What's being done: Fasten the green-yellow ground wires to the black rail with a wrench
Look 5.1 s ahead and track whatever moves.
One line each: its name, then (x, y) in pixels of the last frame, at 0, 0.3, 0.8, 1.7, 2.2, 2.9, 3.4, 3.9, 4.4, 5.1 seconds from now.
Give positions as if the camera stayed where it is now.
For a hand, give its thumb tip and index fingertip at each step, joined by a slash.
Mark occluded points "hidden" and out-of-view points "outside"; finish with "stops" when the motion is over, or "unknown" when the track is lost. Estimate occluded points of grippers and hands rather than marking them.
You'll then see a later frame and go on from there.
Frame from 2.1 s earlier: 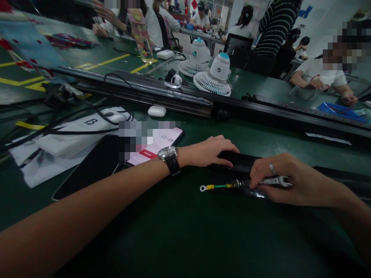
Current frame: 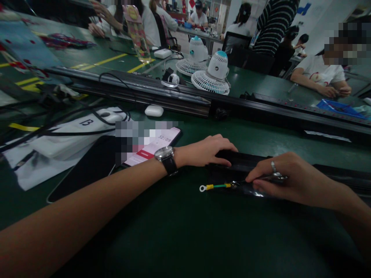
silver wrench: (262, 179) (263, 179) (262, 179) (262, 180) (264, 180) (265, 182) (257, 177) (248, 175) (242, 176) hidden
right hand: (257, 186)/(247, 186) (259, 186)/(248, 188) (259, 184)/(249, 185) (259, 185)/(249, 186) (260, 187)/(251, 188) (265, 188)/(253, 191) (267, 182)/(252, 188) (260, 172)/(245, 180) (256, 171)/(247, 181) (250, 178)/(243, 184)

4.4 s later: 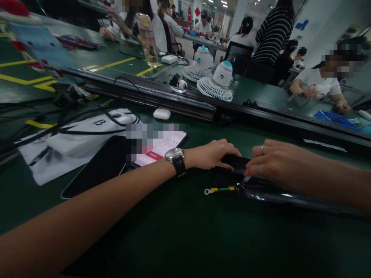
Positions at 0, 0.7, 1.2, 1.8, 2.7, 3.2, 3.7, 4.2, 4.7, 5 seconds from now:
silver wrench: (247, 178) hidden hidden hidden hidden hidden hidden hidden hidden (282, 178)
left hand: (233, 170)/(243, 162) (234, 170)/(241, 162) (233, 170)/(240, 162) (233, 170)/(242, 161) (234, 169)/(243, 161) (234, 169)/(243, 161) (232, 168)/(241, 164) (234, 167)/(229, 166) (233, 170)/(232, 166) (236, 169)/(236, 167)
right hand: (260, 174)/(252, 184) (255, 181)/(248, 187) (246, 184)/(248, 186) (260, 193)/(256, 196) (277, 217)/(263, 215) (272, 190)/(266, 186) (278, 182)/(269, 178) (274, 179)/(267, 174) (274, 178)/(268, 173) (268, 183)/(259, 169)

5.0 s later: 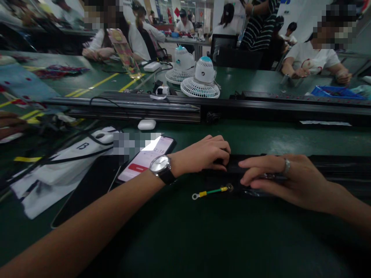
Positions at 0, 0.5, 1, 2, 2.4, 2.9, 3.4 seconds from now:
silver wrench: (265, 176) (262, 174) (260, 174) (248, 173) (242, 168) (239, 165) (230, 171)
right hand: (254, 183)/(240, 170) (250, 185)/(249, 191) (247, 178)/(248, 190) (244, 173)/(242, 174) (239, 169)/(239, 169) (237, 165)/(237, 161) (230, 175)/(233, 181)

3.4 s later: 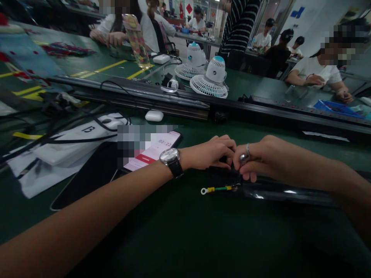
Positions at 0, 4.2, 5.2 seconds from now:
silver wrench: (241, 168) (265, 180) (262, 182)
left hand: (232, 169)/(231, 168) (224, 203)/(230, 191) (218, 191)/(226, 192)
right hand: (241, 173)/(244, 179) (261, 185)/(258, 182) (253, 189)/(256, 184)

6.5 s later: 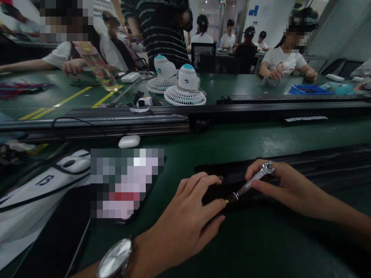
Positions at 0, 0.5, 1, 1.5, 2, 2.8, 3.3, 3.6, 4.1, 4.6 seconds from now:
silver wrench: (252, 181) (245, 179) (239, 186) (236, 188) (238, 182) (240, 191) (236, 203) (240, 184) (246, 184) (256, 182)
left hand: (219, 214)/(227, 208) (219, 219)/(222, 214) (217, 231)/(216, 218) (218, 231)/(219, 217) (219, 225)/(221, 214) (220, 224)/(222, 213) (221, 226)/(223, 212) stops
right hand: (251, 184)/(247, 182) (245, 180)/(242, 180) (237, 186)/(235, 188) (235, 185)/(231, 191) (236, 181)/(233, 185) (236, 196)/(241, 209) (237, 207)/(235, 216) (243, 190)/(240, 197) (240, 195)/(237, 198) (254, 186)/(244, 187)

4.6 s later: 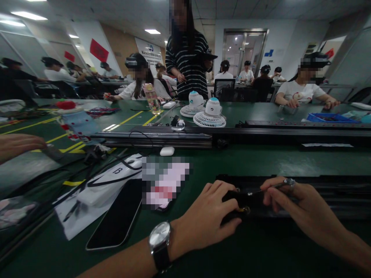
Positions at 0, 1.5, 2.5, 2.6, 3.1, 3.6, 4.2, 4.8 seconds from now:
silver wrench: (271, 188) (272, 201) (268, 209) (269, 210) (272, 209) (275, 196) stops
right hand: (269, 191)/(261, 193) (267, 205)/(259, 205) (265, 213)/(257, 211) (264, 214)/(257, 213) (270, 211)/(259, 212) (274, 199)/(263, 200) (271, 203)/(260, 202) (274, 201)/(262, 200)

